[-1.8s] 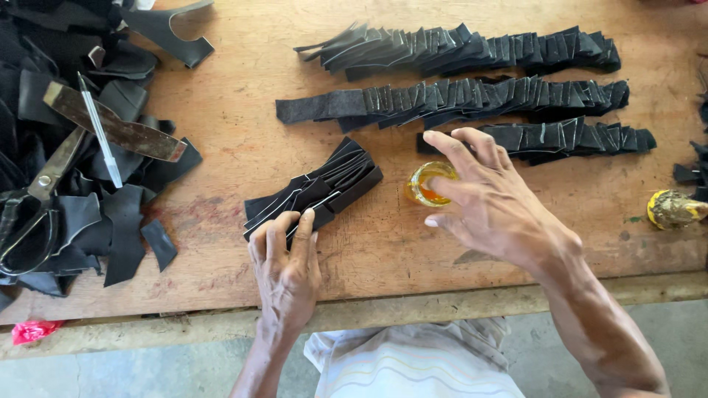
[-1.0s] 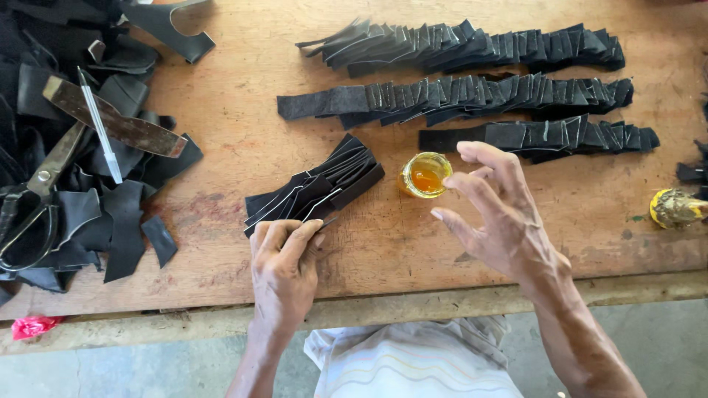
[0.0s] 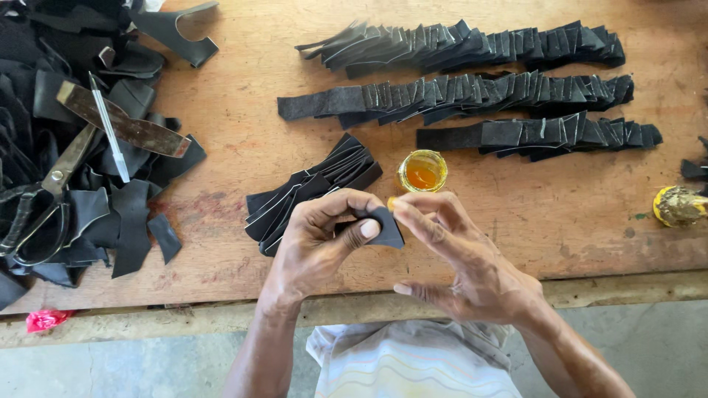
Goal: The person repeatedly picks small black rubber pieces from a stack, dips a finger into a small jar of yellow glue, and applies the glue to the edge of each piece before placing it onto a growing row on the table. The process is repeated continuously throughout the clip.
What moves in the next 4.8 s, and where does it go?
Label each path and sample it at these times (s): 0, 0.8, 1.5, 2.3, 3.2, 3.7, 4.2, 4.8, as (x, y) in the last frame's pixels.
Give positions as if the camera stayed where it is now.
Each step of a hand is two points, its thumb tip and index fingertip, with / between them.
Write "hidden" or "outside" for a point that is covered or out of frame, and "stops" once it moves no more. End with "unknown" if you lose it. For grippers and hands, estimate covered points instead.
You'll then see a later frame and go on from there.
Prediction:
black rubber piece: (374, 228) (379, 229) (317, 111) (318, 104) stops
black rubber piece: hidden hidden hidden hidden (347, 186) (338, 193) (367, 205) (360, 197)
left hand: (377, 227)/(382, 209) (384, 229)/(389, 215) (335, 133)/(317, 114) (357, 200)/(358, 175) (352, 189)/(359, 170) (339, 199)/(323, 164) (366, 205)/(367, 190) (356, 195)/(357, 182)
right hand: (400, 297)/(402, 213) (400, 292)/(405, 215) (486, 273)/(496, 223) (453, 241)/(446, 188) (470, 250)/(458, 203) (433, 283)/(443, 215) (399, 281)/(407, 192) (399, 299)/(399, 225)

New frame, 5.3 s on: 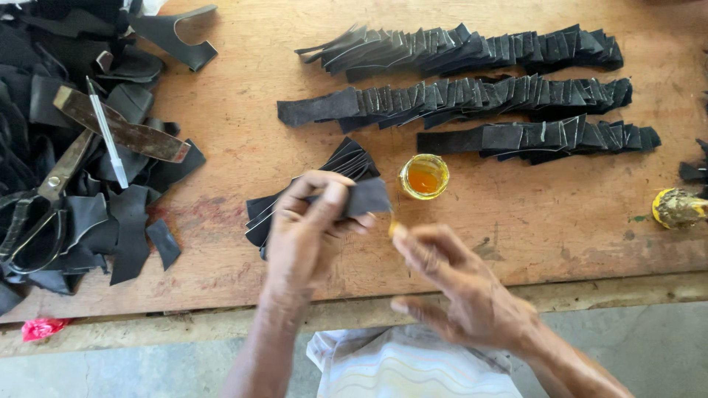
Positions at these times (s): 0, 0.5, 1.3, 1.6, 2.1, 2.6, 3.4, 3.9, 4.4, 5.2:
black rubber piece: (355, 199) (316, 115) (315, 108) (315, 108) (315, 108) (315, 108) (315, 108) (315, 108) (315, 108) hidden
black rubber piece: hidden hidden hidden (311, 220) (334, 229) (366, 242) (357, 229) (356, 226) (284, 131) (295, 119)
left hand: (336, 188)/(344, 183) (321, 136)/(328, 112) (308, 211)/(308, 197) (321, 236)/(313, 209) (329, 241)/(331, 226) (371, 244)/(377, 231) (361, 229)/(366, 217) (357, 225)/(354, 212) (275, 129)/(260, 124) (334, 137)/(327, 124)
right hand: (395, 312)/(396, 232) (529, 266)/(583, 199) (428, 224)/(424, 180) (447, 225)/(438, 184) (505, 240)/(538, 183) (413, 323)/(399, 238) (401, 303)/(392, 258) (396, 298)/(393, 243) (468, 283)/(474, 240) (500, 233)/(518, 178)

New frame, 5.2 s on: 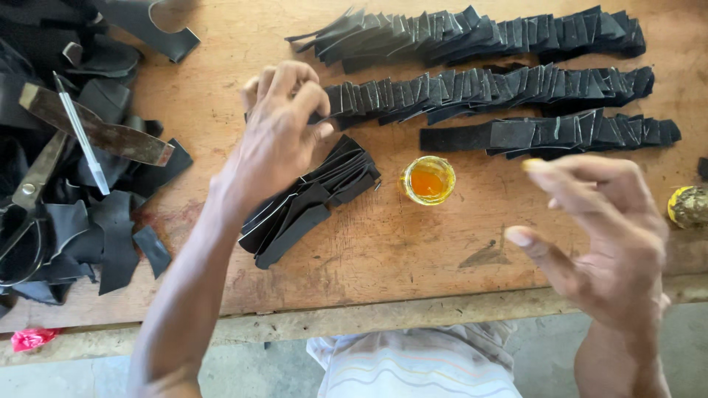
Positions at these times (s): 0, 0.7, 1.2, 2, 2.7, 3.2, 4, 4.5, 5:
black rubber piece: hidden hidden (362, 193) (386, 220) (328, 170) (298, 108) (292, 111) stops
black rubber piece: hidden hidden hidden hidden hidden (298, 235) (313, 220) (299, 236) (363, 247)
left hand: (330, 129)/(322, 116) (346, 207)/(359, 168) (355, 196)/(360, 184) (382, 218)/(381, 194) (316, 178)/(308, 163) (320, 117)/(323, 105) (318, 230)/(315, 210) (312, 233)/(309, 222) (368, 236)/(358, 213)
right hand: (508, 235)/(530, 177) (433, 217)/(426, 176) (464, 243)/(457, 200) (403, 297)/(411, 201) (427, 309)/(424, 247) (533, 289)/(570, 220) (432, 222)/(425, 177) (474, 236)/(480, 193) (410, 322)/(403, 232)

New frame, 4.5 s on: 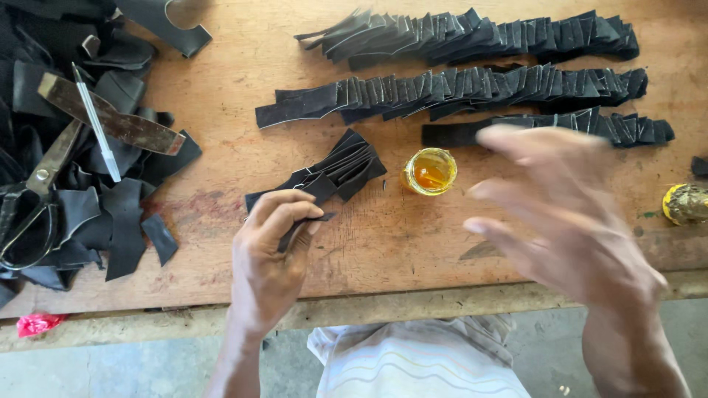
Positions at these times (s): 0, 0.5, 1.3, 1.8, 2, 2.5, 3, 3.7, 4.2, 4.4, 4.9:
black rubber piece: (303, 228) (366, 237) (369, 225) (367, 219) (299, 203) (300, 101) stops
black rubber piece: hidden hidden hidden hidden hidden hidden hidden (355, 197) (366, 203) (375, 203) (375, 198)
left hand: (316, 226)/(313, 214) (371, 228)/(362, 206) (374, 217)/(373, 197) (371, 211)/(368, 195) (295, 173)/(290, 174) (320, 116)/(315, 98) (361, 195)/(359, 174) (361, 203)/(356, 188) (377, 204)/(374, 191) (383, 203)/(384, 190) (381, 199)/(382, 185)
right hand: (474, 230)/(480, 187) (411, 314)/(405, 222) (401, 306)/(400, 226) (406, 310)/(405, 235) (428, 318)/(421, 249) (487, 259)/(511, 184) (448, 234)/(441, 181) (457, 237)/(452, 193) (431, 282)/(437, 207) (411, 290)/(419, 206) (404, 269)/(404, 208)

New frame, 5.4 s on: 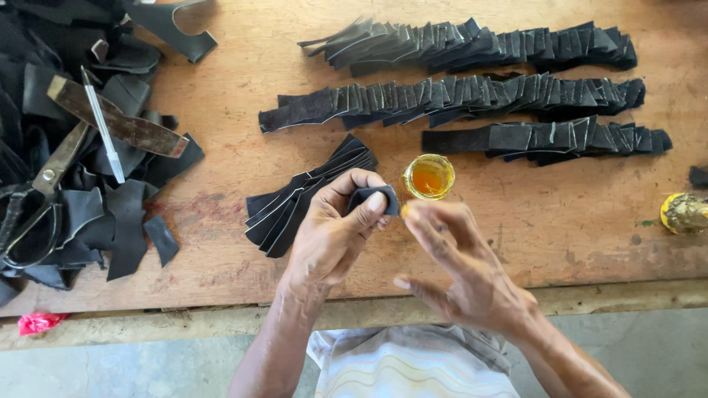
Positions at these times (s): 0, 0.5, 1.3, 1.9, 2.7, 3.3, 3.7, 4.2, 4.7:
small glass glue jar: (428, 177) (428, 177) (428, 177) (428, 177) (467, 211) (502, 212) (518, 216) (533, 216) (534, 223)
fanned stack of black rubber pieces: (304, 188) (304, 188) (304, 188) (304, 188) (317, 189) (366, 225) (395, 217) (415, 214) (456, 199)
black rubber piece: (375, 200) (356, 178) (275, 89) (300, 115) stops
left hand: (379, 200)/(380, 191) (350, 175)/(347, 177) (283, 95)/(276, 87) (293, 139)/(312, 124) (358, 186)/(338, 154) (406, 228)/(393, 193) (436, 220)/(421, 186) (454, 217)/(439, 184) (413, 256)/(412, 226)
right hand: (397, 290)/(411, 220) (406, 302)/(406, 241) (496, 257)/(530, 196) (487, 239)/(642, 144) (450, 233)/(526, 149) (476, 229)/(563, 158) (485, 232)/(581, 161) (495, 233)/(595, 164) (490, 260)/(593, 177)

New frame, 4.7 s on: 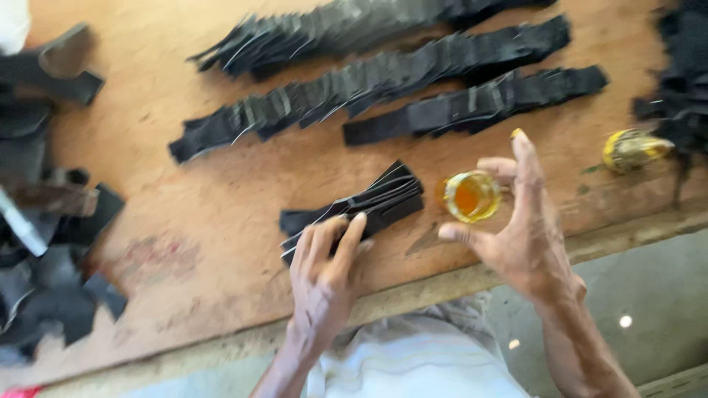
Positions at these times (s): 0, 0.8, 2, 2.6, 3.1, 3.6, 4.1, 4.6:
small glass glue jar: (469, 196) (461, 172) stops
black rubber piece: hidden (344, 236) (384, 255) (383, 254) (379, 257) (363, 145) (400, 108) (400, 118)
left hand: (368, 246)/(359, 218) (364, 242)/(362, 212) (400, 233)/(403, 219) (393, 238)/(401, 221) (390, 235)/(394, 223) (373, 150)/(377, 134) (412, 130)/(434, 109) (395, 163)/(403, 161)
right hand: (444, 235)/(526, 132) (482, 238)/(483, 203) (431, 316)/(442, 226) (418, 308)/(431, 229) (408, 308)/(414, 212) (483, 287)/(494, 227) (536, 267)/(571, 206) (508, 252)/(520, 190)

